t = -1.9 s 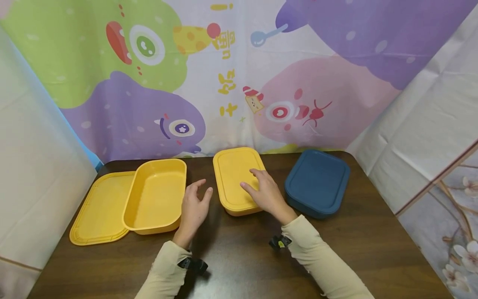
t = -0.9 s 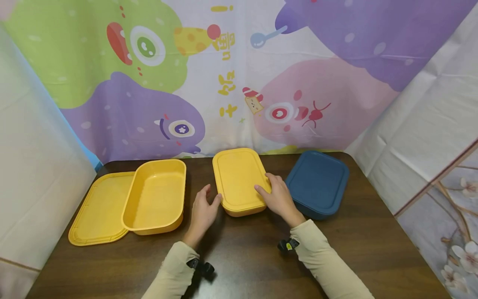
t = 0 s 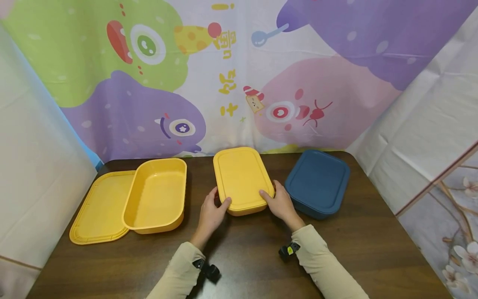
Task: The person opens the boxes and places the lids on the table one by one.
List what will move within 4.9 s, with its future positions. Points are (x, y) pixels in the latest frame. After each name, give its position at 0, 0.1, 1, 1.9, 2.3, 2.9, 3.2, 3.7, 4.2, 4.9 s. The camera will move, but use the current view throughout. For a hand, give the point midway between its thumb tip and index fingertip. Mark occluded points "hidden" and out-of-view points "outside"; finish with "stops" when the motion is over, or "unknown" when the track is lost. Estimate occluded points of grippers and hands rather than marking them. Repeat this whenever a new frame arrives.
yellow box lid: (243, 178) (243, 177) (244, 177) (244, 178) (244, 178) (247, 178) (252, 179) (256, 179) (258, 180) (260, 182)
yellow plastic box: (243, 189) (244, 189) (244, 189) (245, 189) (245, 189) (248, 190) (252, 191) (256, 191) (258, 192) (260, 193)
left hand: (222, 190) (222, 189) (221, 188) (223, 191) (223, 192) (226, 192) (230, 192) (233, 192) (236, 193) (238, 194)
right hand: (264, 183) (265, 183) (270, 185) (262, 188) (262, 188) (265, 189) (269, 190) (273, 191) (276, 191) (277, 192)

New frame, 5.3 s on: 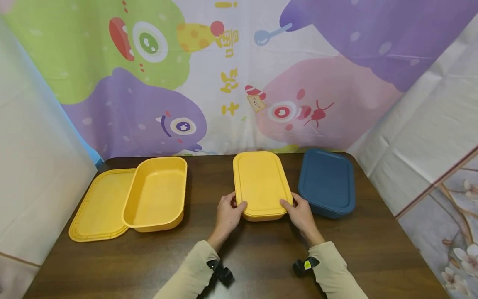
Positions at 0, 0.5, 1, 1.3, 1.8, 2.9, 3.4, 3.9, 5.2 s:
left hand: (240, 195) (240, 195) (238, 193) (238, 191) (246, 188) (269, 205) (270, 210) stops
right hand: (279, 193) (279, 193) (279, 193) (280, 193) (279, 193) (279, 193) (279, 193) (278, 195) (277, 203)

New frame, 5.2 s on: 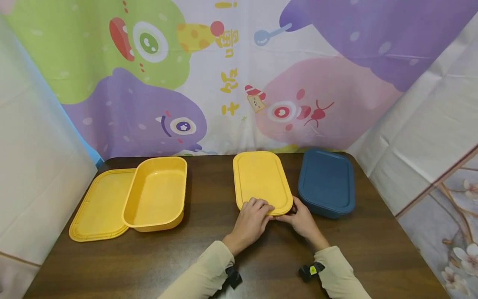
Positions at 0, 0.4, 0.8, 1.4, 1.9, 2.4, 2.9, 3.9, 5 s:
yellow box lid: (261, 182) (262, 182) (262, 181) (262, 180) (261, 180) (261, 177) (260, 173) (259, 169) (253, 161)
left hand: (270, 209) (270, 208) (271, 206) (270, 207) (270, 205) (271, 201) (269, 197) (264, 189) (254, 179)

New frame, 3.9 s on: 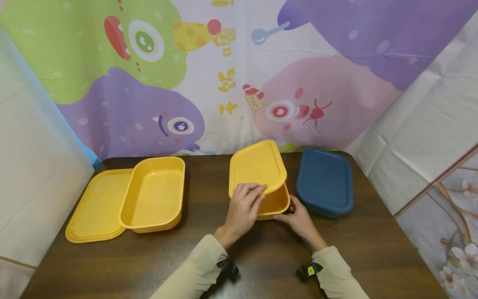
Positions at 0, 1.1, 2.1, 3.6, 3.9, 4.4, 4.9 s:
yellow box lid: (257, 169) (251, 161) (243, 157) (227, 154) (224, 156) (220, 159) (220, 161)
left hand: (262, 189) (252, 179) (237, 172) (217, 171) (212, 170) (207, 170) (207, 172)

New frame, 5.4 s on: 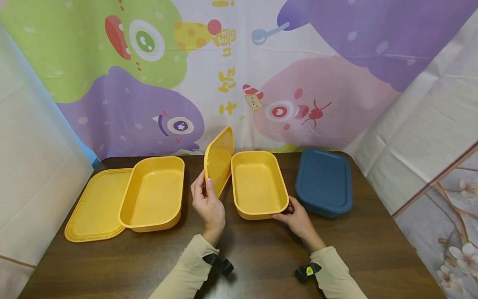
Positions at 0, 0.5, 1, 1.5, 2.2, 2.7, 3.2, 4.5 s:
yellow box lid: (219, 162) (219, 164) (218, 166) (219, 168) (217, 171) (216, 174) (213, 178) (209, 185)
left hand: (207, 173) (207, 174) (208, 176) (209, 180) (209, 186) (209, 191) (207, 198) (205, 208)

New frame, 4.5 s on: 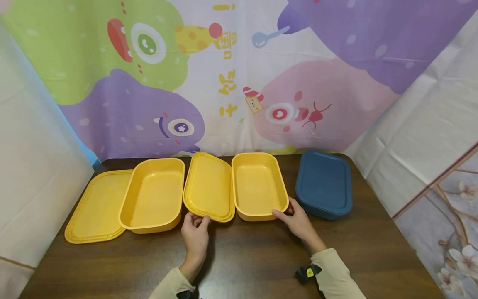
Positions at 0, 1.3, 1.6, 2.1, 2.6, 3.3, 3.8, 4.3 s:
left hand: (206, 209) (208, 215) (208, 215) (207, 217) (206, 219) (209, 218) (214, 212) (220, 205)

